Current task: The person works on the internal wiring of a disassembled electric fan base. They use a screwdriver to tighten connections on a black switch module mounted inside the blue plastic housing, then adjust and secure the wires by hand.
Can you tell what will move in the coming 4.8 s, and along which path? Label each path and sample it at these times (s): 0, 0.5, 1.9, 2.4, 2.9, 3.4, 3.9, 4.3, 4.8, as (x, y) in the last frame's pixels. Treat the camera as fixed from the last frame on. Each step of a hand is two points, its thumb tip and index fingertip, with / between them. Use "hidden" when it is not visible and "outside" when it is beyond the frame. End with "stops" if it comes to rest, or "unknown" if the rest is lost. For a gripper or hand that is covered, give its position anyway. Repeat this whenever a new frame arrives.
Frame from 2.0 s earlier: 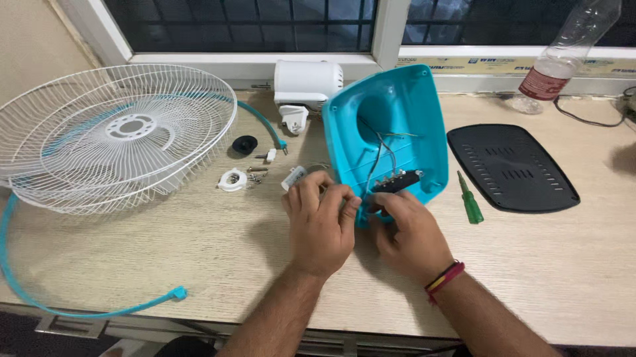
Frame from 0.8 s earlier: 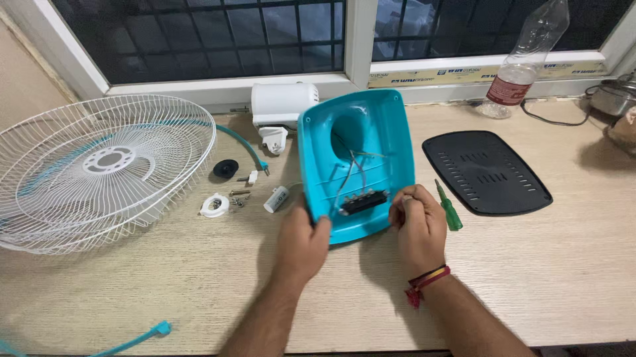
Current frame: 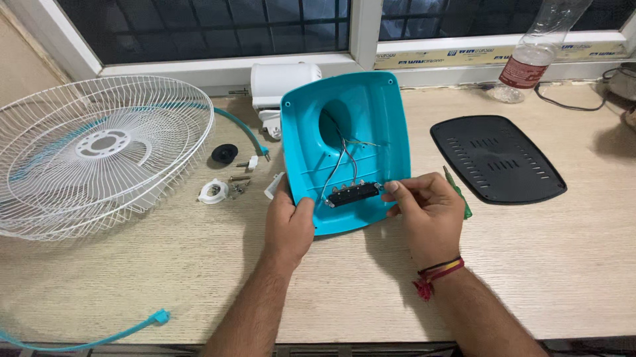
left hand: (308, 197)/(312, 173) (309, 196)/(313, 172) (345, 200)/(321, 177) stops
right hand: (392, 185)/(397, 184) (388, 190)/(387, 183) (386, 193)/(387, 188) (389, 191)/(391, 187) (386, 198)/(383, 193) (388, 191)/(383, 187) stops

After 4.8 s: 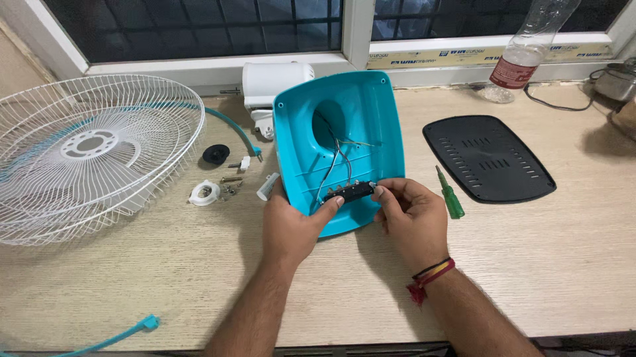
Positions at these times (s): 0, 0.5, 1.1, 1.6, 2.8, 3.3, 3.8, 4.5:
left hand: (338, 201)/(309, 176) (338, 202)/(304, 176) (338, 202)/(307, 177) (338, 203)/(306, 176) (338, 202)/(307, 178) (338, 202)/(307, 178) (341, 202)/(296, 169) (393, 231)/(382, 182)
right hand: (378, 191)/(375, 188) (380, 189)/(376, 187) (377, 191)/(376, 187) (379, 194)/(379, 185) (375, 192)/(379, 189) (374, 194)/(380, 186) (450, 193)/(454, 181) (445, 209)/(437, 188)

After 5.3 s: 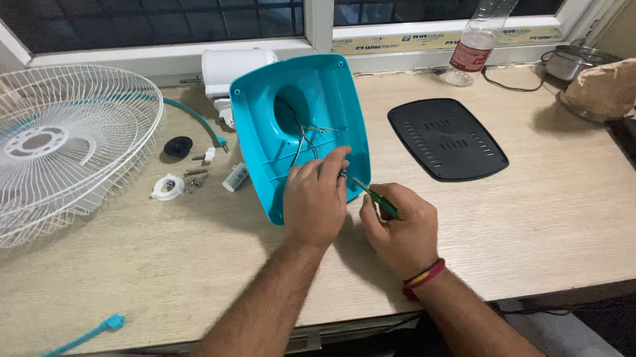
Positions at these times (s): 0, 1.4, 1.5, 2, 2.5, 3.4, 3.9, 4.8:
green screwdriver: (375, 196) (368, 186) (367, 186) (358, 179) (360, 180) (363, 185) (361, 182) (360, 179)
left hand: (342, 177)/(347, 149) (340, 178)/(336, 137) (340, 178)/(336, 139) (336, 180)/(343, 153) (340, 180)/(342, 161) stops
right hand: (366, 201)/(370, 192) (361, 187)/(370, 183) (360, 188)/(371, 181) (363, 190)/(369, 187) (357, 179)/(372, 181) (358, 184)/(371, 187) (362, 177)/(374, 183) (360, 173)/(369, 176)

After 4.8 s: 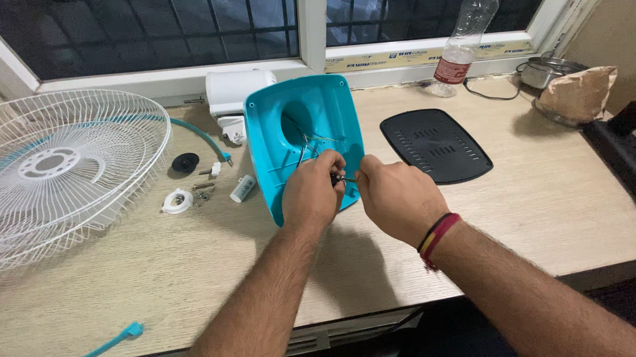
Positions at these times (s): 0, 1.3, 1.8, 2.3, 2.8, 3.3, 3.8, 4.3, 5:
left hand: (341, 185)/(339, 169) (339, 182)/(340, 169) (339, 183)/(340, 169) (339, 188)/(343, 162) (293, 192)/(258, 172) (295, 202)/(294, 196) (295, 202)/(295, 207) (295, 204)/(294, 214) (294, 203)/(294, 198)
right hand: (359, 176)/(368, 178) (362, 187)/(374, 184) (361, 191)/(373, 184) (360, 191)/(370, 186) (361, 187)/(371, 186) (374, 191)/(369, 184) (379, 190)/(367, 180) (376, 186)/(368, 182) (362, 185)/(366, 196)

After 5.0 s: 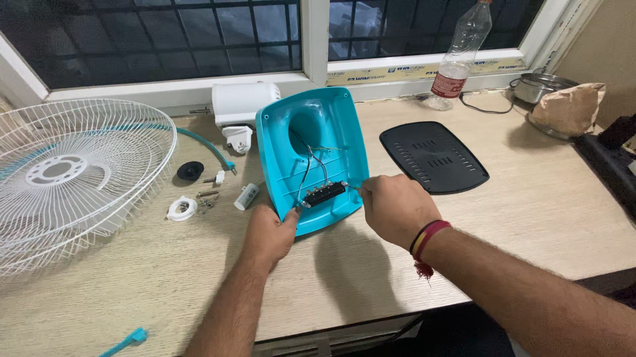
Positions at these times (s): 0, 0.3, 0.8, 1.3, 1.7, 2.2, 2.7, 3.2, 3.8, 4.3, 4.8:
green screwdriver: (366, 190) (363, 190) (365, 191) (386, 184) stops
left hand: (298, 210)/(298, 206) (296, 209)/(297, 202) (298, 209)/(300, 213) (296, 206)/(289, 192) (285, 200)/(282, 188) (291, 195)/(282, 186) (286, 195)/(280, 186) (285, 196)/(279, 184) (286, 198)/(264, 173) (308, 201)/(295, 176) (316, 187)/(314, 183)
right hand: (365, 193)/(369, 204) (367, 200)/(371, 195) (369, 197)/(373, 203) (391, 196)/(380, 177) (383, 184)/(380, 175) (335, 193)/(335, 186) (309, 189)/(294, 187) (309, 192)/(300, 195) (322, 188)/(320, 181) (322, 182)/(314, 173) (320, 187)/(330, 180)

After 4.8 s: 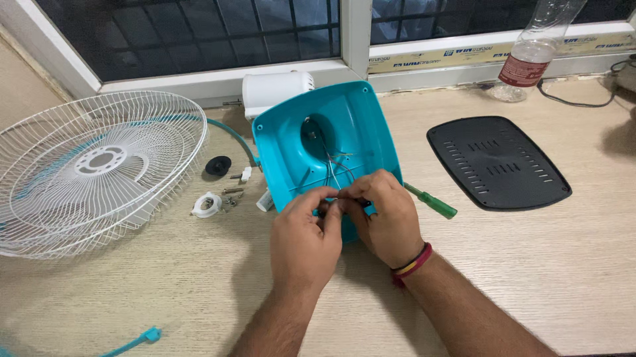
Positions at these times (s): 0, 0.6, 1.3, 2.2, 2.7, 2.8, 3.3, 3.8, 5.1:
left hand: (336, 200)/(335, 195) (322, 195)/(324, 194) (333, 199)/(333, 198) (329, 193)/(329, 180) (325, 199)/(323, 200) (326, 196)/(324, 192) (332, 198)/(326, 199) (305, 207)/(269, 189) (316, 219)/(308, 203)
right hand: (342, 199)/(353, 192) (347, 195)/(346, 187) (344, 198)/(348, 187) (346, 195)/(353, 185) (349, 195)/(352, 186) (349, 196)/(352, 186) (351, 198)/(349, 187) (361, 180)/(356, 179) (331, 202)/(318, 183)

